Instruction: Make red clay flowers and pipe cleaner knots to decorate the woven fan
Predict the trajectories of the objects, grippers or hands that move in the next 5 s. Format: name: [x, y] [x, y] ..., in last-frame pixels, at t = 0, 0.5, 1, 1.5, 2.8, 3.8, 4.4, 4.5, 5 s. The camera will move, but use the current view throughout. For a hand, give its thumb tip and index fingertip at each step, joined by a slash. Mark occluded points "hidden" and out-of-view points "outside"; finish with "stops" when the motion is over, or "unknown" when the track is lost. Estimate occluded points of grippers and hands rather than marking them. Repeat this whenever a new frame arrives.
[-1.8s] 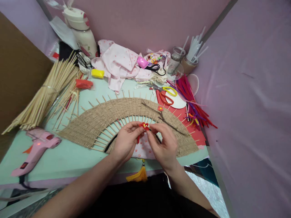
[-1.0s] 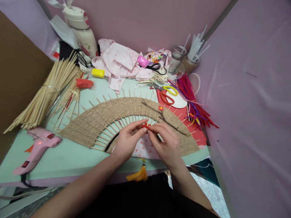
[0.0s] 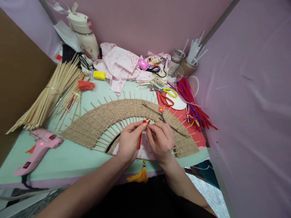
red pipe cleaner flower: [145, 122] [152, 123] [150, 130] [148, 130] [147, 138] [146, 133] [147, 133] [147, 133] [149, 135]
small yellow-tipped stamen bunch: [148, 121] [154, 120] [151, 127] [151, 128] [148, 135] hidden hidden hidden hidden
left hand: [147, 124]/[145, 122] [147, 123]/[149, 117] [149, 132]/[149, 130] [145, 133]/[149, 124] [143, 135]/[146, 136] [144, 133]/[145, 131] [140, 134]/[145, 132] [141, 133]/[146, 133] [145, 135]/[148, 136]
right hand: [149, 129]/[146, 126] [155, 125]/[154, 126] [153, 132]/[153, 135] [153, 133]/[153, 136] [151, 139]/[149, 139] [149, 134]/[149, 136] [146, 132]/[147, 134] [147, 132]/[147, 134] [151, 136]/[150, 138]

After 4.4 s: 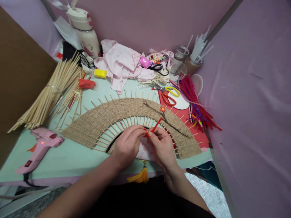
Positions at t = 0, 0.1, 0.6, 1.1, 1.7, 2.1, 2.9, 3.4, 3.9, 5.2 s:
red pipe cleaner flower: [148, 133] [148, 133] [150, 135] [152, 139] [152, 144] [151, 137] [151, 135] [151, 132] [147, 131] [148, 129]
small yellow-tipped stamen bunch: hidden hidden hidden hidden hidden [150, 137] [148, 135] [149, 133] [145, 131] [145, 130]
left hand: [141, 134]/[147, 133] [142, 134]/[147, 133] [146, 135]/[149, 137] [149, 138]/[147, 142] [151, 140]/[151, 145] [151, 134]/[153, 137] [150, 136]/[151, 134] [149, 133]/[149, 132] [147, 132]/[145, 131] [151, 134]/[146, 130]
right hand: [147, 132]/[148, 135] [148, 132]/[148, 135] [152, 136]/[151, 138] [154, 142]/[152, 141] [154, 145]/[153, 144] [154, 137]/[154, 139] [150, 135]/[150, 135] [149, 130]/[149, 133] [148, 132]/[149, 135] [149, 129]/[151, 133]

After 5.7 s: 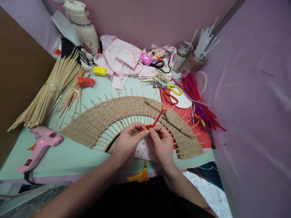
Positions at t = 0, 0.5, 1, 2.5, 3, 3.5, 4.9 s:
red pipe cleaner flower: [148, 128] [139, 121] [143, 128] [144, 130] [144, 132] stops
small yellow-tipped stamen bunch: [145, 128] [137, 121] [143, 128] [145, 129] [145, 132] [146, 132] [147, 134]
left hand: [151, 131]/[145, 128] [141, 123]/[140, 120] [143, 131]/[144, 127] [144, 130]/[146, 130] [143, 133]/[146, 132] [146, 134]/[147, 134] [147, 135]/[148, 138]
right hand: [150, 128]/[151, 132] [151, 130]/[148, 127] [148, 127]/[145, 129] [150, 132]/[147, 130] [149, 133]/[146, 132] [150, 132]/[148, 134] [149, 135]/[146, 137]

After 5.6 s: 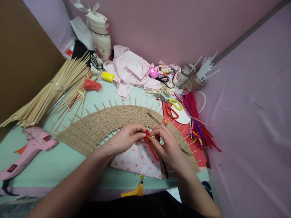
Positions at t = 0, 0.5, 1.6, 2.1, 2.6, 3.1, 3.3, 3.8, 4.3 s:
red pipe cleaner flower: [147, 136] [146, 134] [145, 128] [142, 130] [137, 126] [131, 120] [127, 119] [127, 119] [134, 119]
small yellow-tipped stamen bunch: [151, 137] hidden [147, 128] [143, 129] [137, 127] [148, 103] [144, 99] [143, 96] [143, 96]
left hand: [147, 136]/[149, 138] [146, 136]/[148, 139] [142, 127]/[143, 123] [142, 128]/[140, 126] [137, 123]/[134, 122] [131, 117]/[128, 116] [129, 116]/[126, 115] [128, 116]/[126, 115] [133, 119]/[127, 116]
right hand: [151, 137]/[151, 139] [151, 139]/[146, 137] [150, 126]/[151, 130] [147, 127]/[148, 130] [142, 126]/[141, 127] [151, 104]/[149, 107] [148, 101]/[147, 103] [147, 101]/[145, 99] [132, 124]/[136, 124]

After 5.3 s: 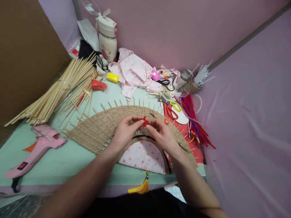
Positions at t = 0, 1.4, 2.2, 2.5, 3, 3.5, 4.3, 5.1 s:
red pipe cleaner flower: [145, 122] [151, 129] [149, 135] [147, 127] [147, 129] [150, 130] [149, 130] [148, 127]
left hand: [146, 121]/[142, 120] [150, 130]/[152, 127] [147, 137]/[148, 130] [147, 128]/[144, 124] [147, 128]/[145, 124] [152, 130]/[147, 125] [150, 133]/[143, 127] [150, 129]/[146, 126]
right hand: [146, 126]/[146, 126] [159, 127]/[159, 130] [154, 133]/[151, 134] [158, 138]/[156, 139] [152, 145]/[149, 148] [155, 127]/[153, 130] [151, 132]/[152, 134] [160, 122]/[153, 127]

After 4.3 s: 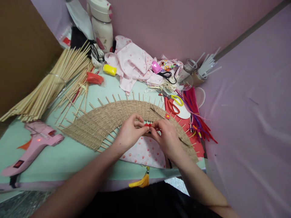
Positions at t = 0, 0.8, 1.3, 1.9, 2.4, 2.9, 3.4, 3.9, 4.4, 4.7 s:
red pipe cleaner flower: [149, 126] [149, 123] [146, 121] [142, 118] [143, 116] [150, 123] [152, 124] [152, 129] [153, 132] [152, 132]
small yellow-tipped stamen bunch: [148, 90] [148, 90] [148, 90] [147, 97] [146, 103] [154, 115] [154, 120] [155, 124] hidden hidden
left hand: [150, 129]/[143, 123] [150, 124]/[146, 122] [147, 122]/[144, 120] [143, 119]/[140, 117] [144, 117]/[144, 112] [151, 124]/[154, 124] [152, 124]/[152, 124] [155, 130]/[153, 128] [155, 134]/[154, 132] [154, 133]/[152, 131]
right hand: [151, 127]/[152, 130] [161, 117]/[153, 122] [160, 97]/[157, 98] [146, 97]/[145, 98] [149, 101]/[149, 102] [155, 116]/[155, 117] [154, 120]/[154, 121] [157, 129]/[152, 122] [156, 132]/[150, 129] [156, 132]/[153, 131]

